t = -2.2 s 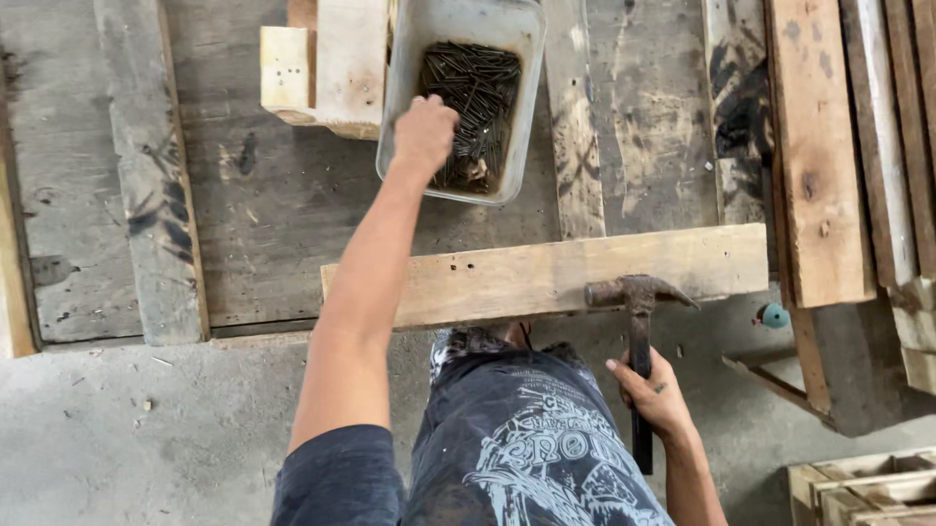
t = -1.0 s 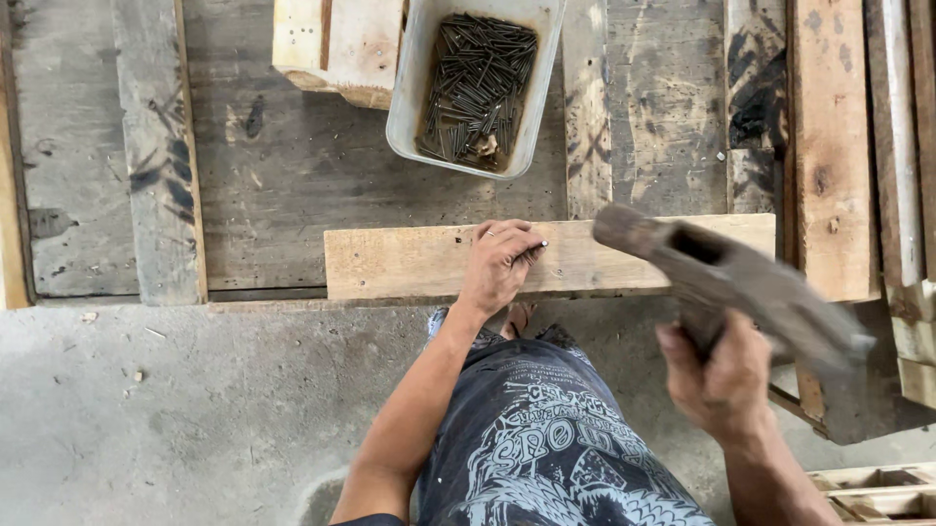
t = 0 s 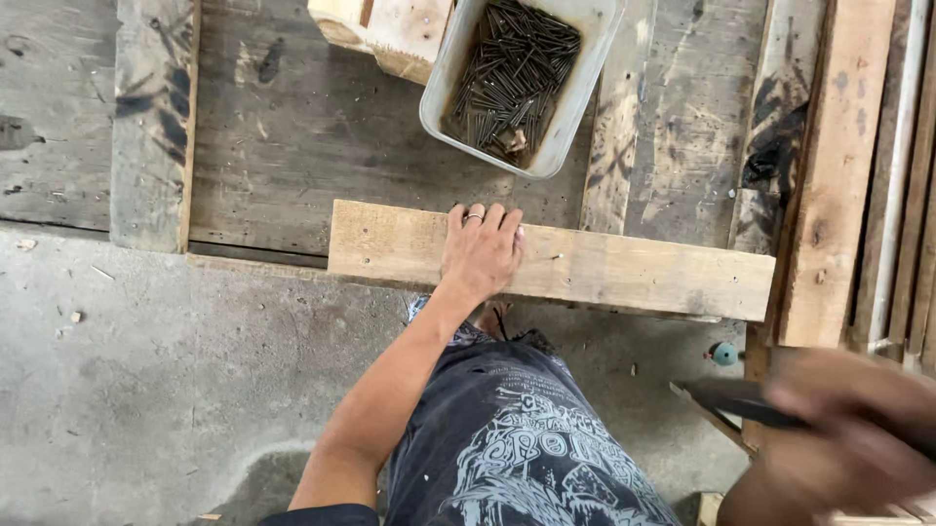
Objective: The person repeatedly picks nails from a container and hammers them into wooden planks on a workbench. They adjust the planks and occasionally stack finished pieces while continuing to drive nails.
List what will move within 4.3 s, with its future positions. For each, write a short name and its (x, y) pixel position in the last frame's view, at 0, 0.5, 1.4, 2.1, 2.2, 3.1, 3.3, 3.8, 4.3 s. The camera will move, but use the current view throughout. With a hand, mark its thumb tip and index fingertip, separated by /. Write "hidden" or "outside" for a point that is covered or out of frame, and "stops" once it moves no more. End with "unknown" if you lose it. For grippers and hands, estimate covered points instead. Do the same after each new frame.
claw hammer: (834, 415) (827, 394) (628, 297) (761, 326) (822, 439) (606, 298) (850, 385) (716, 275) (605, 277)
left hand: (520, 235)/(517, 214) (522, 236)/(517, 218) (528, 236)/(522, 217) (524, 238)/(520, 211) (523, 239)/(520, 212) (523, 230)/(518, 199) (520, 230)/(515, 198) (519, 225)/(514, 194) (517, 224)/(514, 185)
right hand: (704, 354)/(708, 345) (856, 376)/(848, 385) (614, 338)/(632, 337) (675, 366)/(694, 356) (788, 417)/(808, 395) (601, 345)/(621, 338) (736, 355)/(742, 345) (676, 339)/(682, 336) (598, 329)/(614, 325)

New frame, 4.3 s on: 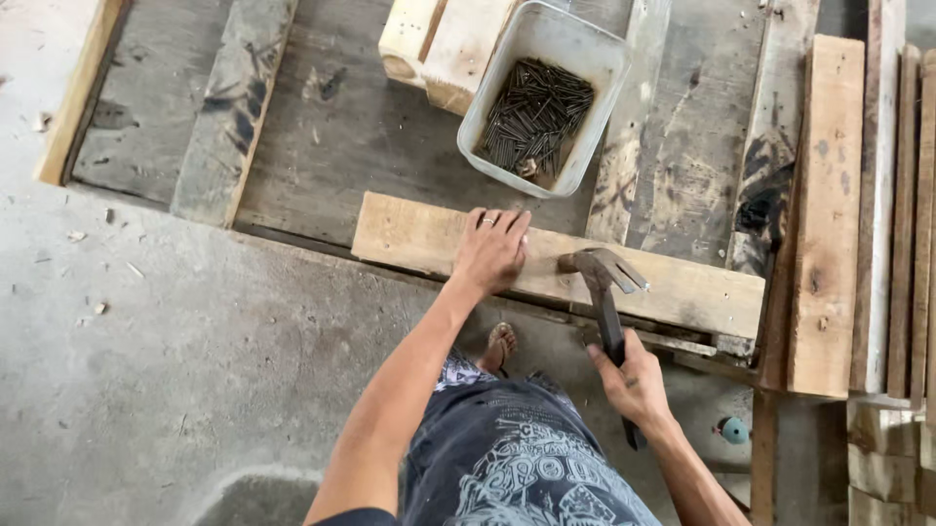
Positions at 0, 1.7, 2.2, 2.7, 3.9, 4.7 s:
claw hammer: (605, 307) hidden hidden hidden outside outside
pale plank with blocks attached: (556, 267) outside outside outside outside outside
left hand: (526, 244)/(526, 210) outside (405, 41)/(378, 10) outside outside outside

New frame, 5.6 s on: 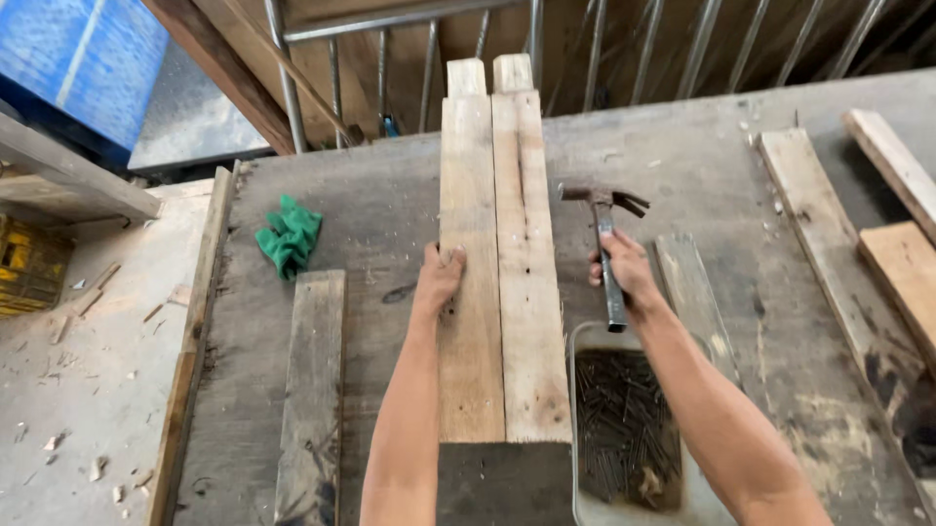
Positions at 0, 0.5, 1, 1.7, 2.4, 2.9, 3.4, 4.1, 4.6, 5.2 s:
claw hammer: (605, 238) (618, 295) (624, 289) (618, 294) outside outside outside (668, 490) (528, 353) (528, 353)
pale plank with blocks attached: (469, 260) (466, 251) (469, 255) (454, 256) (470, 291) stops
plastic tub of nails: (636, 424) (636, 424) (636, 424) (636, 424) (636, 424) (636, 424) (636, 424) (636, 424) (636, 424) (646, 341)
left hand: (463, 244)/(443, 240) (440, 312)/(462, 316) (440, 310)/(464, 317) (432, 311)/(454, 319) outside outside outside outside outside (641, 430)/(641, 400)
right hand: (605, 232)/(596, 234) (605, 280)/(600, 286) (600, 271)/(596, 278) (601, 277)/(595, 276) outside outside outside outside/(675, 492) (575, 402)/(597, 359) outside

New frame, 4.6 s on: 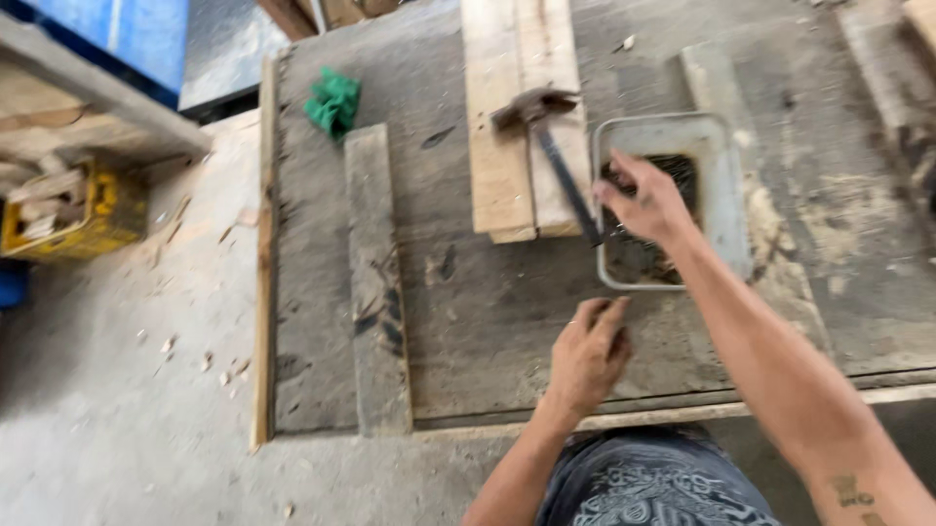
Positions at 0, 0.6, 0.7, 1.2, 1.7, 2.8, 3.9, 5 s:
plastic tub of nails: (673, 200) (675, 132) (676, 111) (687, 124) stops
wood block with printed numbers: outside outside outside outside outside outside outside (787, 461)
pale wood block with nail holes: hidden hidden hidden hidden hidden outside outside (927, 455)
left hand: (635, 345)/(630, 327) (666, 226)/(666, 201) (670, 201)/(666, 171) (718, 420)/(723, 406) outside outside outside (824, 502)/(746, 468)
right hand: (601, 193)/(621, 157) (790, 420)/(796, 406) (797, 432)/(806, 420) outside outside outside outside outside

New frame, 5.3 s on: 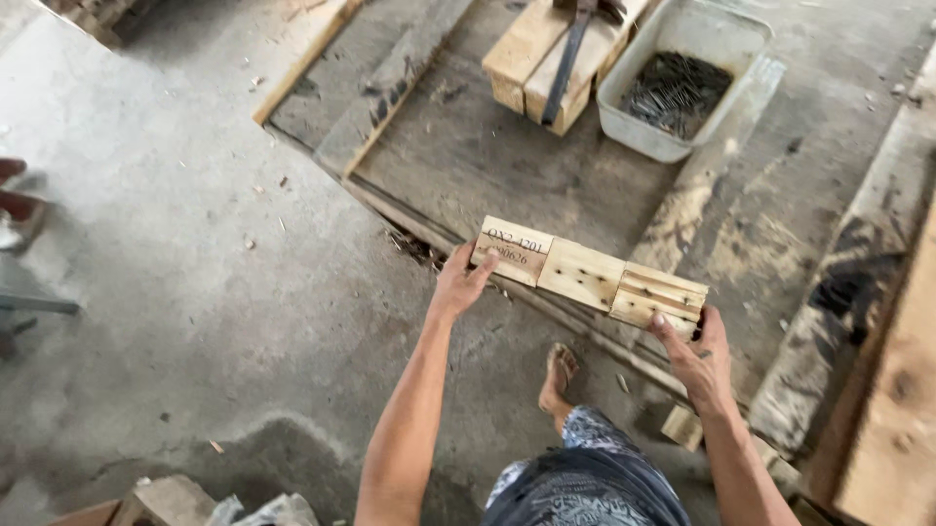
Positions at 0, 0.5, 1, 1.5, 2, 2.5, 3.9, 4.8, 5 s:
wood block with printed numbers: (513, 250) (492, 231) (499, 227) (505, 227) (493, 206) (462, 233) (460, 227) (496, 230) (499, 239)
pale wood block with nail holes: (581, 275) (549, 251) stops
grooved wood block: (658, 301) (610, 267) (621, 266) (616, 265) (616, 273) (618, 269) (605, 273) stops
left hand: (495, 253)/(483, 237) (466, 224)/(463, 227) (452, 208)/(432, 187) (478, 244)/(500, 193) (465, 219)/(487, 177) (444, 251)/(435, 195) (463, 256)/(447, 201) (497, 193)/(487, 201) (491, 190)/(493, 200)
right hand: (654, 322)/(687, 308) (604, 295)/(649, 287) (613, 291)/(675, 257) (574, 297)/(601, 233) (575, 300)/(604, 237) (584, 302)/(609, 237) (576, 309)/(600, 242) (564, 304)/(605, 239) (560, 299)/(597, 236)

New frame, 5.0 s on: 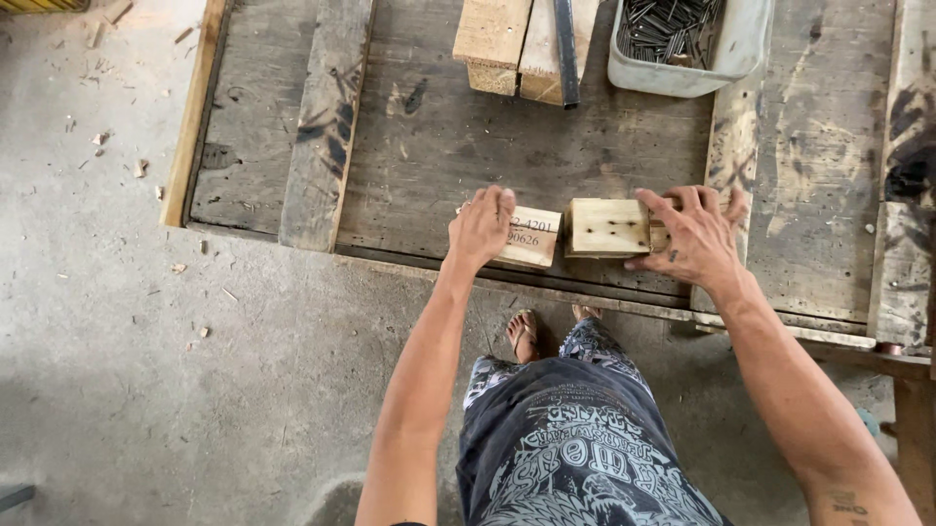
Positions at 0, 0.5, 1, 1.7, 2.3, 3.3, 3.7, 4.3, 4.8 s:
wood block with printed numbers: (526, 237) (521, 234) (521, 239) (503, 235) stops
pale wood block with nail holes: (608, 228) (608, 228) (608, 228) (608, 228) (640, 280) (655, 283) (657, 277) (666, 275) (713, 279)
grooved wood block: (670, 229) (676, 235) (750, 272) (858, 305) (884, 306) stops
left hand: (506, 192)/(501, 196) (513, 269)/(494, 190) (514, 280)/(503, 203) (563, 284)/(569, 189) (614, 319)/(625, 244) (635, 315)/(638, 235) (637, 309)/(638, 230) (646, 307)/(643, 227) (858, 402)/(870, 344)
right hand: (627, 279)/(640, 198) (636, 272)/(650, 203) (708, 309)/(743, 220) (825, 353)/(880, 254) (902, 369)/outside outside (898, 318)/outside (935, 306)/outside outside

